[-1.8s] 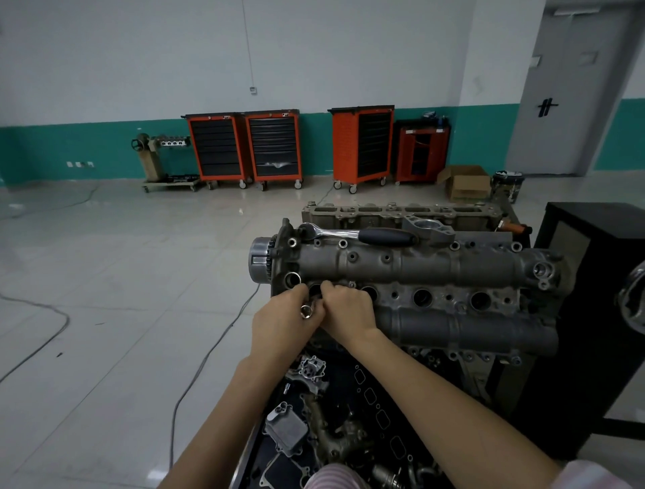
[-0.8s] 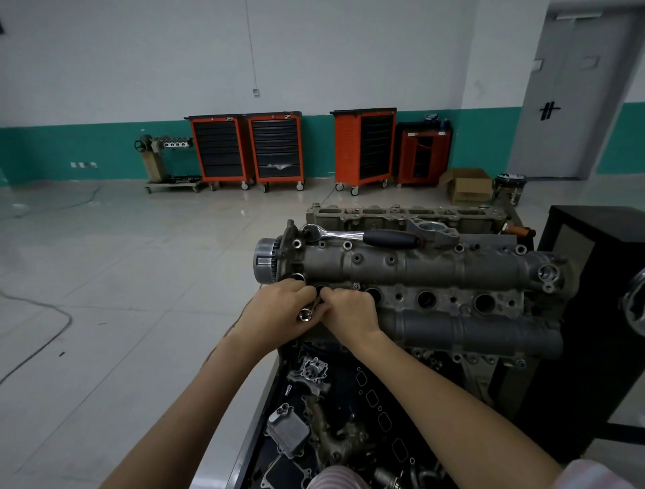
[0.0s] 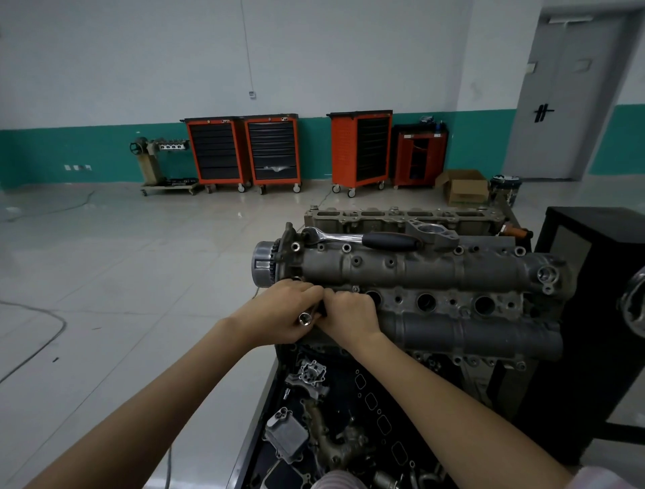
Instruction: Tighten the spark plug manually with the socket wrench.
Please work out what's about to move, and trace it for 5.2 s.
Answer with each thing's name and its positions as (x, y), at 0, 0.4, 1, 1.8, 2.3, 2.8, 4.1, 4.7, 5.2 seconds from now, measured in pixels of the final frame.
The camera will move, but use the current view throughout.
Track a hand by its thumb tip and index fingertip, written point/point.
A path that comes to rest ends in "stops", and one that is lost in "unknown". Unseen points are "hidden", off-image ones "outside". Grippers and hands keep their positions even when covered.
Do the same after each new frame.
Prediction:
left hand: (317, 309)/(311, 308) (323, 308)/(307, 308) (321, 305)/(309, 305) (331, 312)/(312, 303) (321, 307)/(311, 300) (322, 313)/(307, 305) (322, 301)/(302, 307) (319, 305)/(302, 309) (322, 311)/(300, 318)
right hand: (315, 322)/(331, 310) (321, 324)/(328, 315) (318, 317)/(330, 310) (323, 308)/(328, 303) (318, 304)/(329, 301) (318, 304)/(328, 300) (325, 321)/(331, 316) (318, 323)/(334, 312) (327, 323)/(331, 317)

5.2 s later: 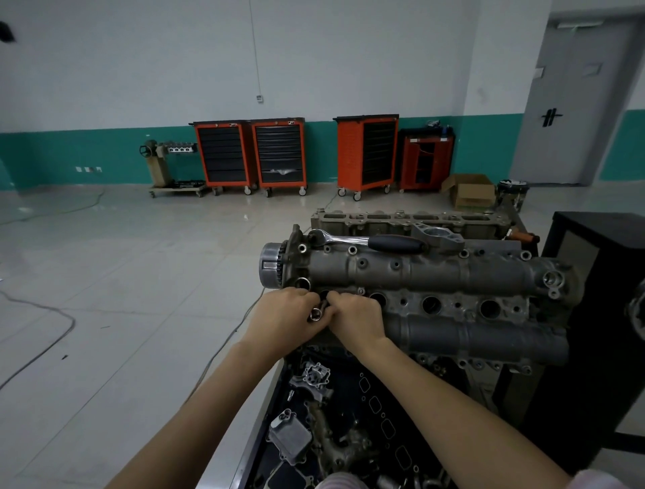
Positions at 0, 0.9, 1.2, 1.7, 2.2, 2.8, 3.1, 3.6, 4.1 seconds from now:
right hand: (332, 324)/(336, 318) (326, 302)/(331, 299) (330, 315)/(339, 311) (331, 319)/(341, 313) (330, 318)/(338, 313) (326, 300)/(330, 297) stops

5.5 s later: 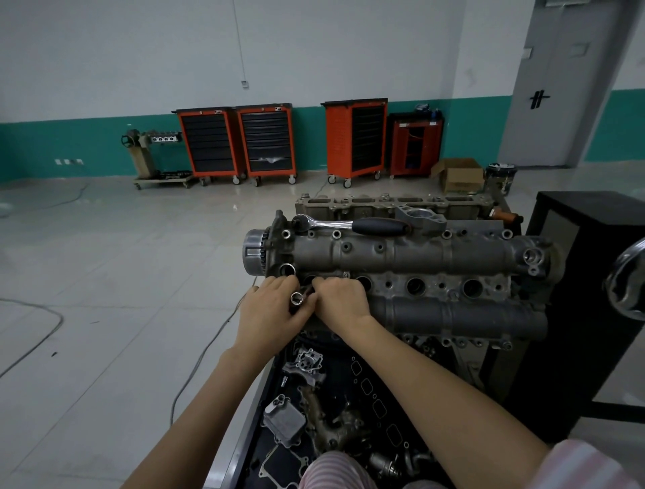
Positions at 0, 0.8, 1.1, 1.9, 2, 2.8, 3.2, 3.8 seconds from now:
right hand: (314, 285)/(317, 283) (318, 297)/(323, 294) (319, 311)/(325, 304) (309, 289)/(317, 281) (310, 288)/(316, 281) (312, 286)/(316, 284) (314, 285)/(320, 281) (316, 284)/(321, 281)

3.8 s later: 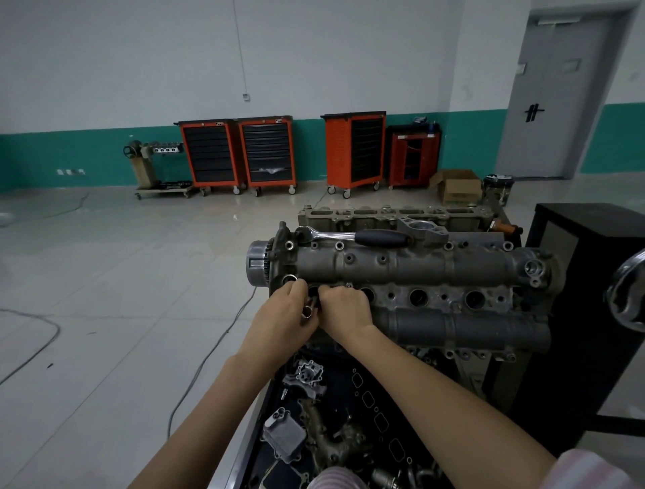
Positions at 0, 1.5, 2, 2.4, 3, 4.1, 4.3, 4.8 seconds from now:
left hand: (316, 305)/(303, 305) (314, 299)/(294, 319) (313, 301)/(294, 320) (314, 304)/(300, 304) (324, 304)/(299, 311) (313, 307)/(292, 322) (317, 304)/(300, 311) (322, 303)/(298, 310)
right hand: (319, 296)/(323, 292) (316, 297)/(322, 296) (315, 301)/(323, 300) (315, 297)/(319, 295) (316, 295)/(318, 293) (316, 304)/(325, 304) (313, 296)/(321, 291) (320, 321)/(327, 316)

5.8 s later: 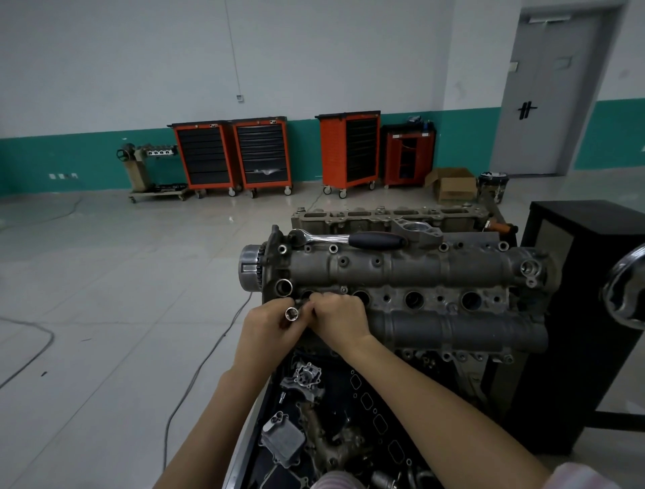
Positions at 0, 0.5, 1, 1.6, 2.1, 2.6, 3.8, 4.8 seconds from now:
left hand: (312, 304)/(282, 327) (319, 308)/(287, 324) (308, 311)/(290, 318) (309, 308)/(289, 319) (313, 308)/(287, 323) (317, 313)/(294, 317) (305, 313)/(292, 319) (309, 304)/(287, 322)
right hand: (308, 321)/(320, 317) (312, 311)/(318, 307) (305, 302)/(310, 294) (304, 301)/(314, 289) (311, 325)/(321, 316) (307, 301)/(310, 296) (305, 303)/(315, 294) (311, 323)/(322, 316)

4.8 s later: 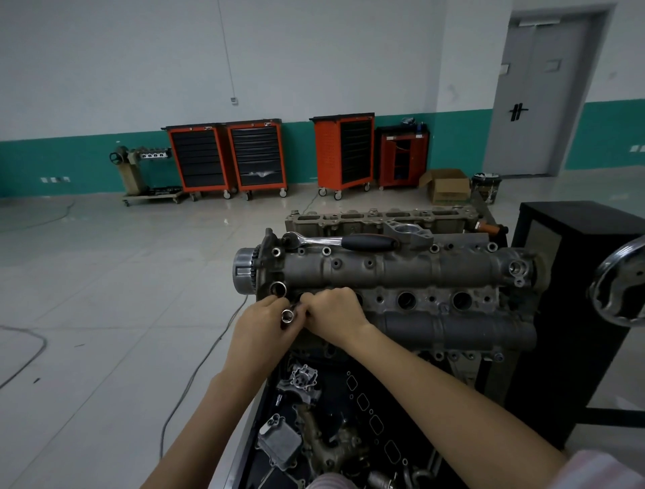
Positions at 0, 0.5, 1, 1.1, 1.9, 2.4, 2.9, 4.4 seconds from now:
right hand: (306, 325)/(316, 318) (308, 328)/(316, 318) (299, 304)/(305, 295) (306, 317)/(314, 309) (308, 326)/(316, 318) (309, 319)/(314, 309) (297, 306)/(304, 291) (298, 306)/(302, 295)

